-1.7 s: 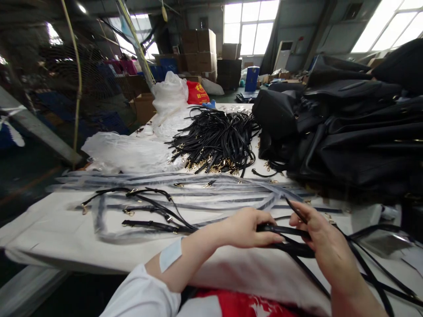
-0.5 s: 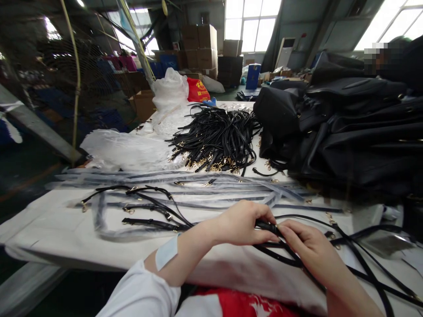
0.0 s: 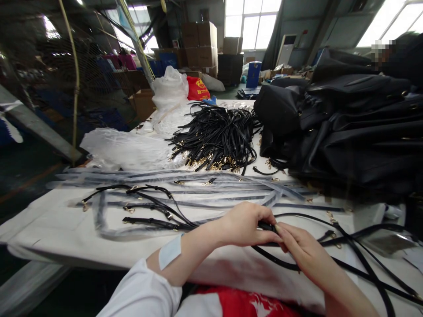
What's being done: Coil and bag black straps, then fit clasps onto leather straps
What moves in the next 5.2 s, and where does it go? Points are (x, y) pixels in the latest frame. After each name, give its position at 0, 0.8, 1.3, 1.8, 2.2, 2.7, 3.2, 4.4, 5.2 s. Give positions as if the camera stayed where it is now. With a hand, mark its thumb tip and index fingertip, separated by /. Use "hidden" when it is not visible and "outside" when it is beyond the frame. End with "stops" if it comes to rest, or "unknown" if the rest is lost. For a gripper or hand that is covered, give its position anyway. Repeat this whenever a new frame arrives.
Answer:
black leather strap with gold clasp: (272, 228) (271, 224) (274, 229) (278, 235) (287, 232) (285, 229) (289, 233) (232, 195) (233, 206)
left hand: (283, 243)/(275, 232) (279, 234)/(274, 225) (279, 244)/(276, 231) (286, 251)/(281, 238) (291, 243)/(285, 233) (292, 242)/(288, 231) (298, 251)/(292, 235) unknown
right hand: (276, 226)/(283, 249) (276, 229)/(281, 249) (277, 232)/(281, 253) (278, 236)/(281, 258) (290, 232)/(295, 256) (288, 230)/(290, 252) (292, 236)/(292, 255) (274, 207)/(274, 202) (269, 221)/(269, 219)

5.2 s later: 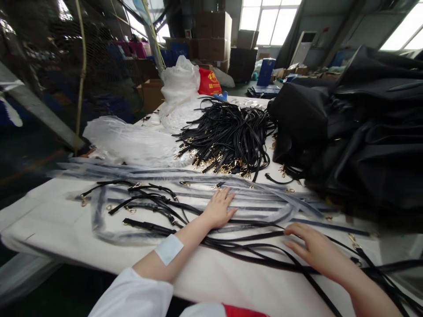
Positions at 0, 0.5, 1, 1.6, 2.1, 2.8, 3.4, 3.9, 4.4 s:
bunch of long black straps: (254, 252) (254, 252) (254, 252) (263, 248) (262, 241) (266, 226) (268, 227) (283, 227) (288, 228)
left hand: (236, 210)/(235, 195) (232, 207)/(233, 196) (230, 204)/(231, 194) (232, 208)/(232, 197) (229, 222)/(229, 215) (233, 214)/(230, 209) (234, 212)/(230, 209) (229, 203)/(223, 185) (227, 203)/(219, 182)
right hand: (285, 240)/(284, 236) (264, 247)/(265, 215) (274, 265)/(275, 234) (297, 263)/(289, 243) (300, 252)/(307, 230) (300, 234)/(301, 227) (303, 240)/(300, 234) (294, 231)/(300, 232) (294, 231)/(300, 230)

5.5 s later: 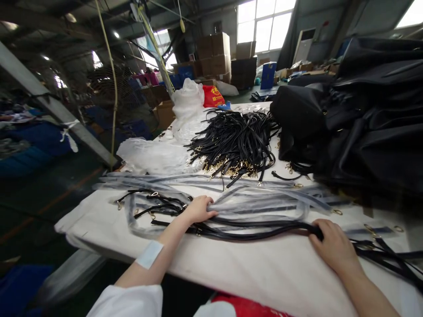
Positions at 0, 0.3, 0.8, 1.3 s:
bunch of long black straps: (264, 231) (267, 229) (272, 229) (281, 226)
left hand: (216, 213)/(213, 204) (224, 206)/(221, 196) (254, 188)/(251, 181) (271, 231)/(269, 207)

